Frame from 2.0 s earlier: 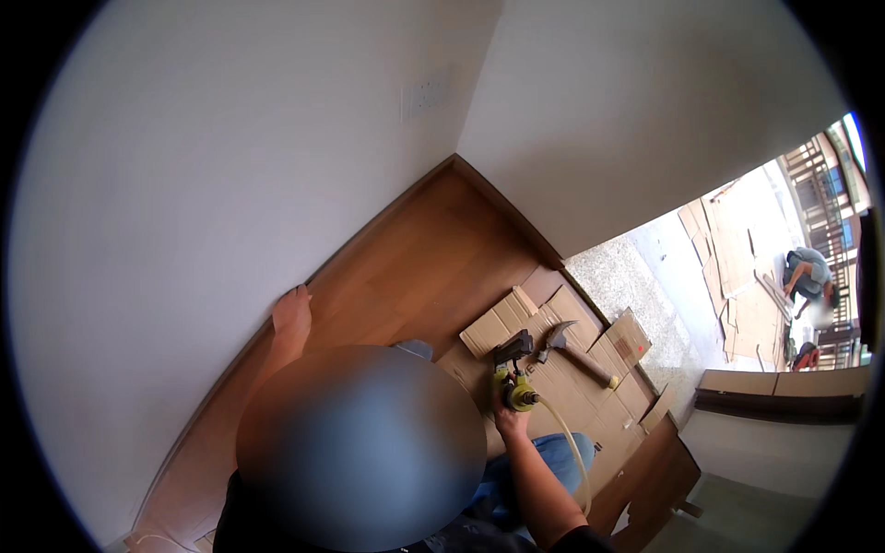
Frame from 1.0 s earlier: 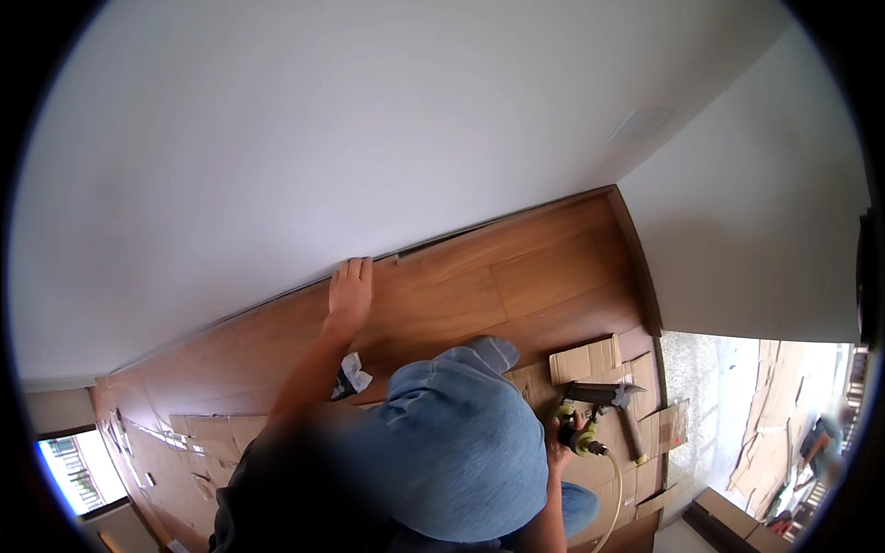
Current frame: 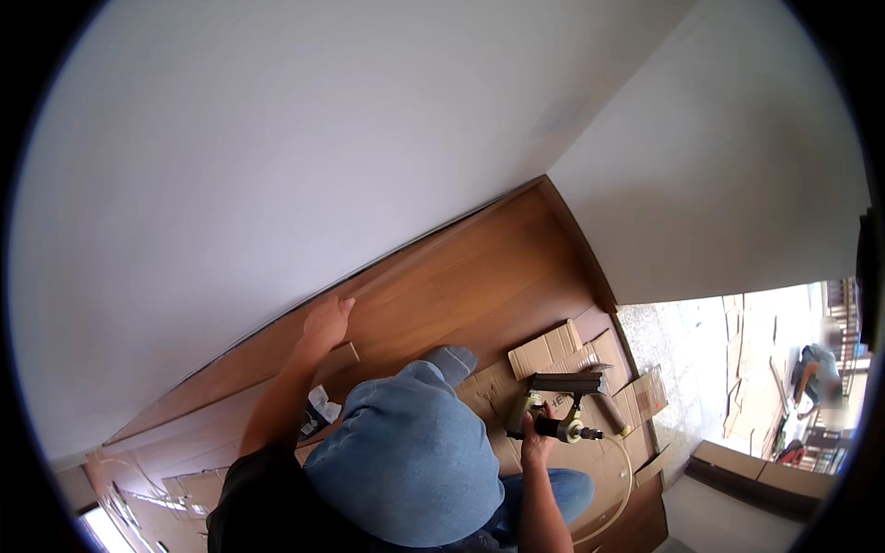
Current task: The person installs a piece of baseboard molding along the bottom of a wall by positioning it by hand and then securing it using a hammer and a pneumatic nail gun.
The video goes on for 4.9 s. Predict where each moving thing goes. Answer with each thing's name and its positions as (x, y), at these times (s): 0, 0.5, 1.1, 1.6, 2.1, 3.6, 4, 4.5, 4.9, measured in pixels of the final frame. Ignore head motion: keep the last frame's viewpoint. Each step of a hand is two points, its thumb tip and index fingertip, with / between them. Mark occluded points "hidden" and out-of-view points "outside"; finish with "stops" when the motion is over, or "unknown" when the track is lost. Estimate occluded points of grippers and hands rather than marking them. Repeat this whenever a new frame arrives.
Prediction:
yellow-green pneumatic nail gun: (553, 409) (540, 407) (536, 411) (545, 408) (644, 439) hidden hidden hidden hidden
long wooden baseboard strip: (216, 406) (216, 406) (216, 406) (216, 406) (214, 410) (188, 423) (195, 421) (198, 410) (190, 414)
left hand: (348, 300)/(340, 313) (342, 278)/(335, 289) (337, 278)/(341, 288) (350, 301)/(342, 299) (340, 394)/(319, 349) (262, 391)/(256, 377) (271, 389)/(270, 380) (294, 361)/(297, 357) (262, 378)/(263, 373)
right hand: (525, 416)/(545, 404) (517, 420)/(534, 408) (512, 429)/(520, 412) (531, 424)/(536, 407) (631, 438)/(643, 431) (476, 333)/(484, 313) (402, 356)/(399, 325) (388, 321)/(388, 309) (351, 340)/(351, 328)

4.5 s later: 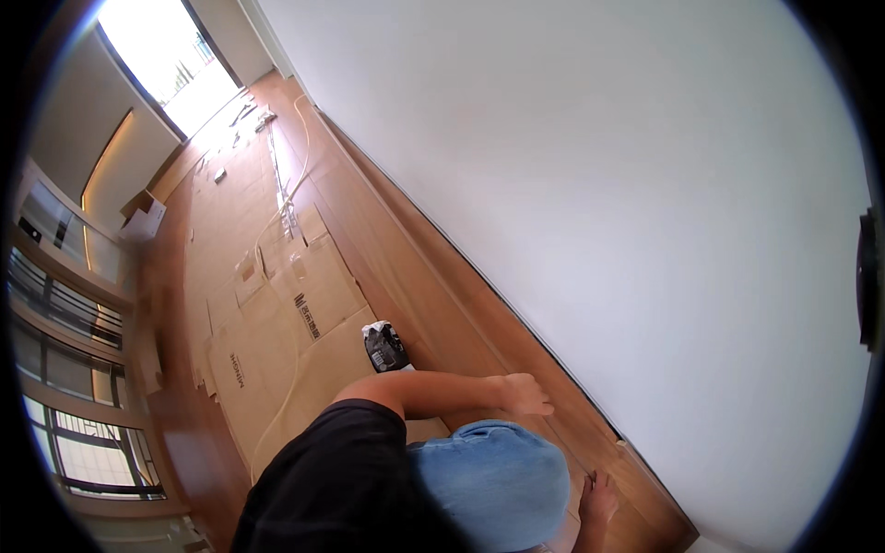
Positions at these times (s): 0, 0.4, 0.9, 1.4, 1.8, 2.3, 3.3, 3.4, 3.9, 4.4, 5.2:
long wooden baseboard strip: (440, 297) (424, 280) (478, 308) (511, 319) (491, 305) (494, 318) (508, 322) (507, 321) (481, 304) (489, 299) (484, 291)
left hand: (533, 409)/(537, 409) (502, 372)/(505, 371) (504, 361)/(509, 354) (501, 340)/(507, 330) (504, 338)/(510, 328) (501, 345)/(507, 337) (507, 343)/(512, 335) (506, 341)/(511, 333) (462, 286)/(455, 292) (475, 278)/(466, 282) (475, 273)/(468, 272)
right hand: (588, 480)/(596, 476) (564, 455)/(573, 450) (595, 473)/(585, 475) (593, 421)/(580, 426) (598, 442)/(596, 448) (601, 453)/(613, 445) (605, 448)/(610, 447) (605, 446)/(609, 444) (604, 447)/(609, 443) (618, 454)/(621, 457) (625, 443)/(615, 443)

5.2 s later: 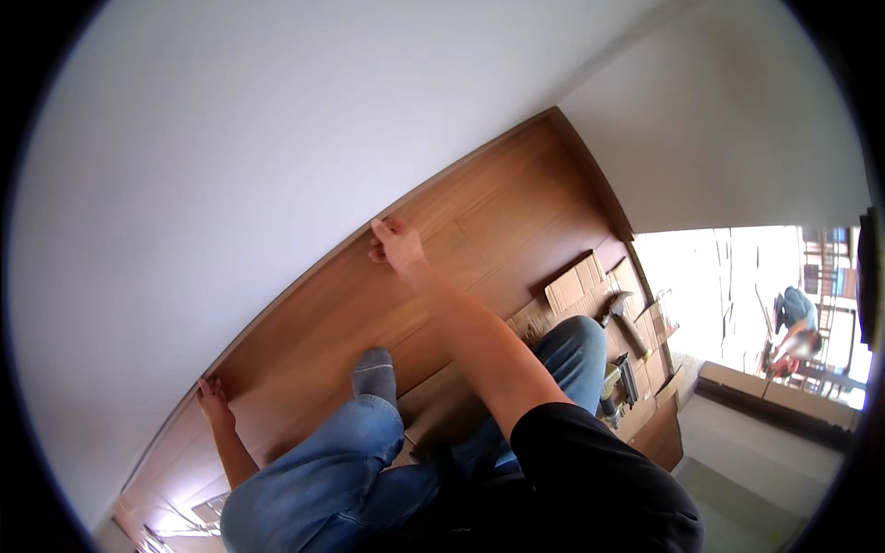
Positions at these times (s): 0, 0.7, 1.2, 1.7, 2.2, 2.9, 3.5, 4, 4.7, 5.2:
long wooden baseboard strip: (210, 373) (250, 346) (195, 394) (195, 394) (195, 394) (195, 394) (195, 394) (195, 394) (218, 365) (220, 366)
left hand: (197, 377)/(202, 377) (270, 335)/(247, 320) (263, 386)/(258, 381) (260, 464)/(256, 461) (304, 413)/(305, 407) (298, 473)/(296, 469) (263, 507)/(258, 500) (251, 377)/(243, 361) (354, 263)/(343, 245) (367, 252)/(359, 244)
right hand: (374, 220)/(375, 229) (367, 218)/(370, 224) (384, 208)/(381, 214) (379, 200)/(377, 205) (378, 220)/(376, 226) (377, 201)/(376, 203) (376, 202)/(378, 204) (379, 214)/(385, 217) (393, 229)/(388, 212) (386, 236)/(389, 221)

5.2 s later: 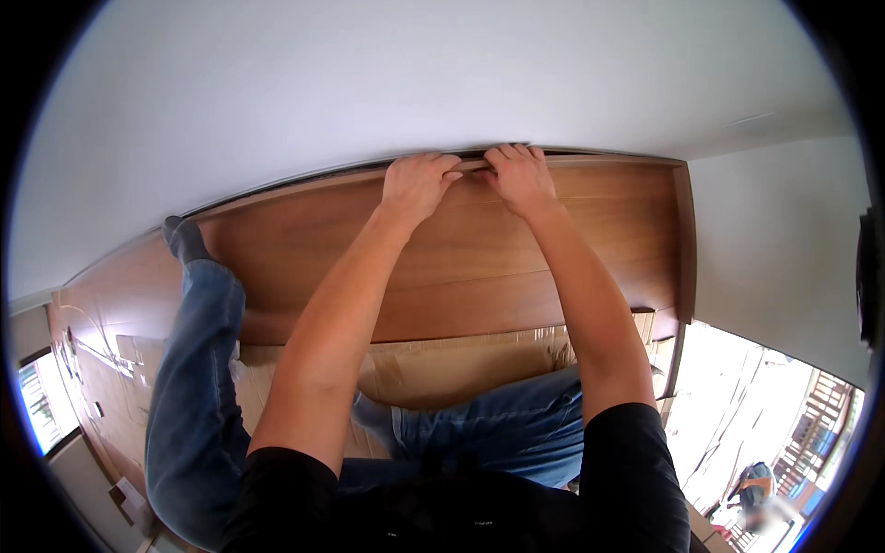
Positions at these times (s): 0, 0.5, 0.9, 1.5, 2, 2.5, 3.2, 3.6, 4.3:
left hand: (457, 174)/(452, 164) (458, 172)/(452, 162) (455, 173)/(451, 163) (456, 170)/(452, 161) (457, 167)/(451, 158) (458, 168)/(452, 160) (454, 166)/(449, 152) (419, 172)/(415, 154) (427, 151)/(432, 165)
right hand: (482, 173)/(493, 163) (481, 172)/(490, 162) (481, 170)/(490, 161) (481, 169)/(490, 158) (493, 165)/(491, 153) (499, 166)/(494, 153) (504, 165)/(500, 156) (509, 166)/(504, 157) (505, 158)/(501, 148)

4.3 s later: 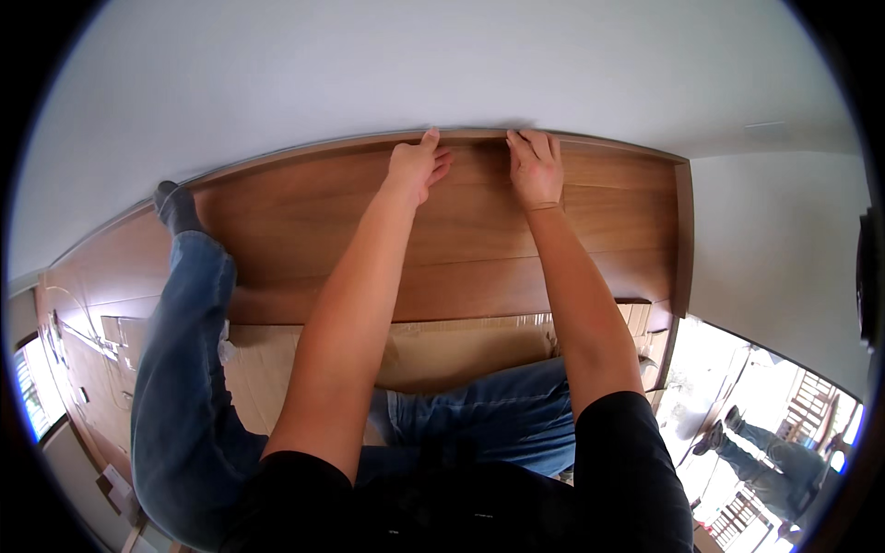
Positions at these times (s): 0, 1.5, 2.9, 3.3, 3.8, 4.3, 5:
claw hammer: (646, 368) (646, 368) (654, 391) (657, 349) (631, 122) (614, 124) (626, 347)
left hand: (435, 128)/(437, 144) (452, 121)/(438, 135) (471, 127)/(459, 136) (459, 126)/(447, 143) (480, 130)/(434, 148) (477, 125)/(434, 144) (463, 127)/(453, 144)
right hand: (514, 142)/(511, 131) (502, 155)/(504, 125) (651, 367)/(656, 361) (653, 347)/(658, 339) (628, 101)/(633, 88) (598, 112)/(609, 90) (618, 348)/(631, 337)

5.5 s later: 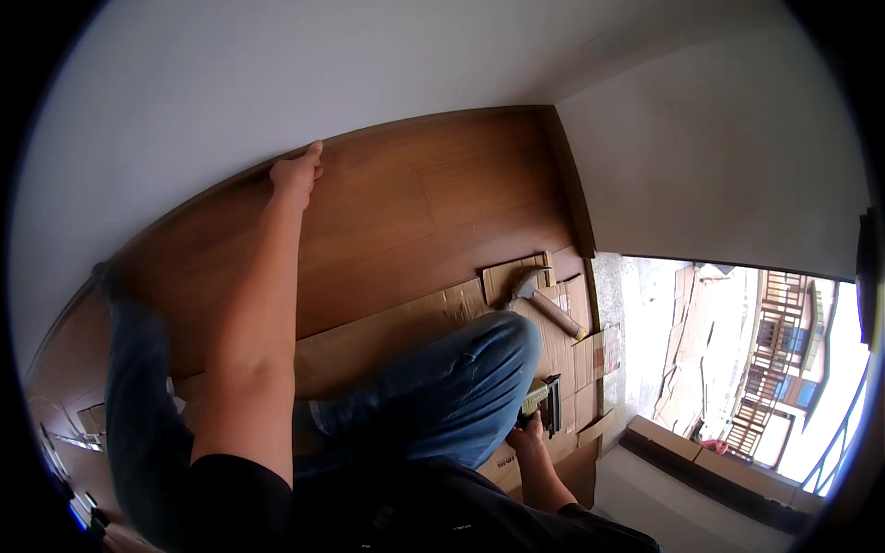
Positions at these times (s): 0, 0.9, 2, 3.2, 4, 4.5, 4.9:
yellow-green pneumatic nail gun: (539, 405) (382, 206) (360, 190) (365, 186) (362, 184) (437, 209) (481, 230)
left hand: (322, 144)/(317, 163) (338, 142)/(305, 170) (331, 143)/(309, 166) (330, 141)/(306, 166) (330, 143)/(307, 165) (326, 140)/(324, 156) (341, 178)/(325, 170)
right hand: (540, 407)/(517, 402) (388, 227)/(403, 214) (345, 216)/(348, 187) (347, 212)/(355, 182) (346, 213)/(350, 184) (401, 226)/(428, 189) (451, 246)/(478, 215)

